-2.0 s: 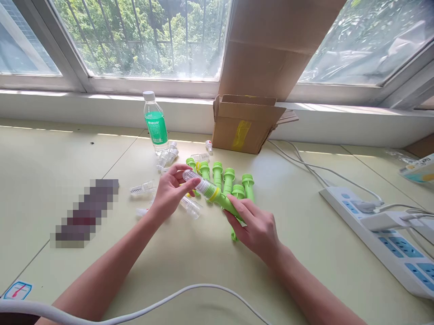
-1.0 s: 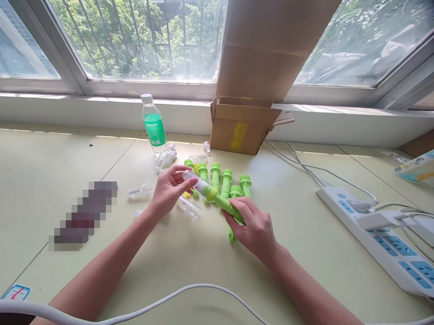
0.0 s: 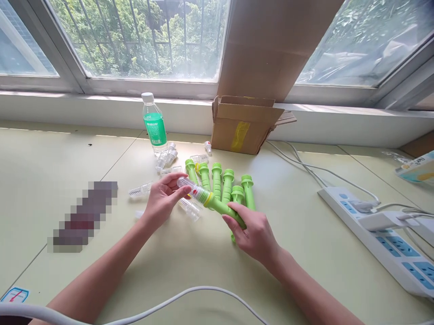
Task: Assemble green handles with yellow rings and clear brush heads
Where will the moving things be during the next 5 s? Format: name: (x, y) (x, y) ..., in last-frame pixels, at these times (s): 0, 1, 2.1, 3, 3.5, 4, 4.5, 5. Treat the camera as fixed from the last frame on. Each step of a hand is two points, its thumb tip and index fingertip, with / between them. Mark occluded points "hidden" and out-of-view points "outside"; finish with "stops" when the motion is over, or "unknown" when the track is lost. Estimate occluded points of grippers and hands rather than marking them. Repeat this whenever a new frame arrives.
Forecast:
left hand: (192, 187)/(188, 177) (188, 187)/(188, 185) (184, 186)/(186, 189) (183, 185)/(184, 191) (184, 187)/(189, 185) (189, 188)/(192, 189) (188, 187)/(190, 189) (186, 186)/(187, 187)
right hand: (227, 217)/(226, 209) (225, 223)/(226, 215) (223, 220)/(221, 216) (222, 220)/(221, 227) (225, 219)/(223, 221) (230, 216)/(229, 206) (226, 222)/(223, 211) (223, 217)/(225, 236)

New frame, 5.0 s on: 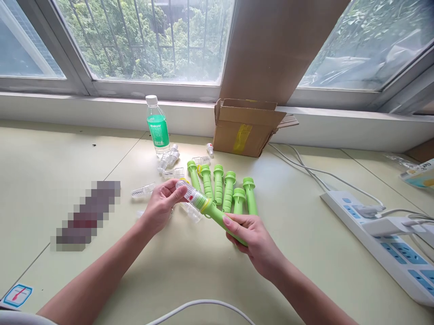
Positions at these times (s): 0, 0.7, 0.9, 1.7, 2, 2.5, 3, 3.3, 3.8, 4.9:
green handle with clear cap: (210, 209) (211, 206) (209, 208) (211, 207) (204, 209) (204, 207) (202, 211) (202, 211) (207, 208) (255, 175)
left hand: (188, 187)/(189, 189) (189, 187)/(194, 182) (189, 189)/(193, 184) (188, 187)/(193, 177) (188, 184)/(191, 180) (188, 185)/(196, 187) (188, 187)/(194, 188) (186, 187)/(192, 188) (188, 186)/(198, 187) (202, 210)/(203, 200)
right hand: (225, 219)/(226, 238) (227, 221)/(225, 208) (224, 225)/(222, 210) (222, 223)/(215, 217) (221, 223)/(219, 209) (221, 224)/(220, 208) (213, 228)/(207, 214) (214, 225)/(210, 235) (217, 228)/(211, 214) (258, 197)/(265, 177)

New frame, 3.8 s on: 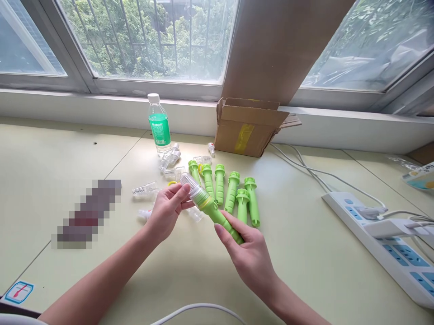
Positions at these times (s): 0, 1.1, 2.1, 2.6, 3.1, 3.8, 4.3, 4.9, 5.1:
green handle with clear cap: (211, 208) (258, 175) (288, 182) (296, 186) (293, 186) (297, 192) stops
left hand: (190, 186)/(200, 186) (204, 210)/(204, 200) (207, 221)/(210, 210) (207, 221)/(211, 210) (207, 221)/(211, 210) (206, 221)/(212, 210) (206, 221)/(212, 210) (209, 222)/(209, 210) (209, 221)/(208, 209)
right hand: (218, 228)/(213, 214) (260, 198)/(267, 178) (291, 201)/(284, 184) (294, 199)/(295, 190) (284, 194)/(289, 188) (267, 191)/(268, 179) (254, 196)/(251, 183) stops

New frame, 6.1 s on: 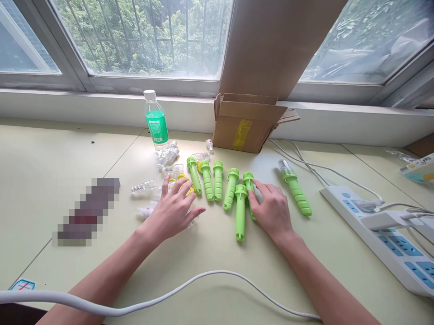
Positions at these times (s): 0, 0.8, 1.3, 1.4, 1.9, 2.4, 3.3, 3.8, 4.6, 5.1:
green handle: (250, 193) (250, 193) (250, 193) (250, 193) (257, 187) (243, 191) (223, 210) stops
yellow ring: (191, 190) (191, 190) (190, 191) (190, 191) (190, 185) (191, 189) (202, 195) stops
white plastic nozzle insert: (145, 212) (145, 212) (139, 219) (138, 221) (134, 225) (137, 226) stops
left hand: (202, 208)/(195, 201) (193, 199)/(197, 199) (187, 191)/(195, 188) (186, 191)/(195, 185) (189, 193)/(193, 188) (194, 198)/(190, 199) (203, 207)/(201, 196) (205, 203)/(202, 195) (205, 203)/(199, 197) (205, 203)/(199, 197)
right hand: (252, 192)/(253, 181) (252, 192)/(252, 182) (250, 193)/(251, 183) (248, 193)/(251, 183) (257, 187)/(261, 178) (251, 205)/(250, 184) (227, 217)/(224, 203) (229, 214)/(224, 203) stops

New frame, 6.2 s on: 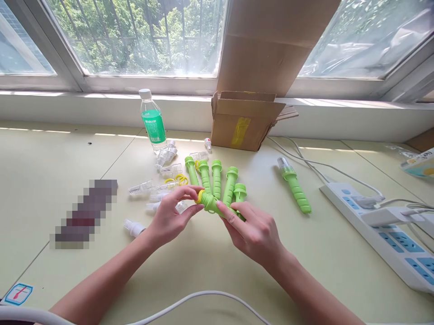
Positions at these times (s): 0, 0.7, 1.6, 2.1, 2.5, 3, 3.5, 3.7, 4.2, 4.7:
green handle: (220, 208) (222, 209) (221, 210) (223, 211) (222, 212) (222, 211) (222, 218) (222, 220) (220, 215) (219, 215)
left hand: (202, 205)/(199, 203) (204, 208)/(202, 202) (202, 207)/(196, 204) (201, 207)/(197, 201) (205, 214)/(194, 204) stops
right hand: (229, 215)/(219, 204) (227, 216)/(221, 204) (225, 219)/(218, 202) (223, 220)/(218, 202) (221, 220)/(216, 204) (221, 219)/(216, 204) (223, 217)/(210, 208) (223, 215)/(208, 212) (218, 224)/(212, 207) (217, 224)/(208, 215)

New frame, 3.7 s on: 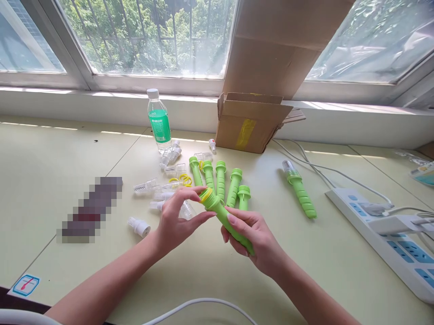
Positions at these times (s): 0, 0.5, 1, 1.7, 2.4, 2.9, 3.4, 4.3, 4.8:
left hand: (213, 216)/(200, 203) (210, 213)/(200, 204) (211, 214)/(200, 205) (209, 215)/(201, 202) (208, 214)/(201, 205) (206, 210)/(203, 202) (207, 210)/(203, 203) (209, 212)/(205, 204) (209, 213)/(205, 204)
right hand: (228, 217)/(212, 213) (222, 225)/(216, 208) (221, 225)/(213, 216) (226, 220)/(214, 223) (225, 219)/(217, 213) (226, 220)/(223, 216) (226, 218)/(217, 221) (223, 220)/(220, 218) (226, 217)/(216, 228)

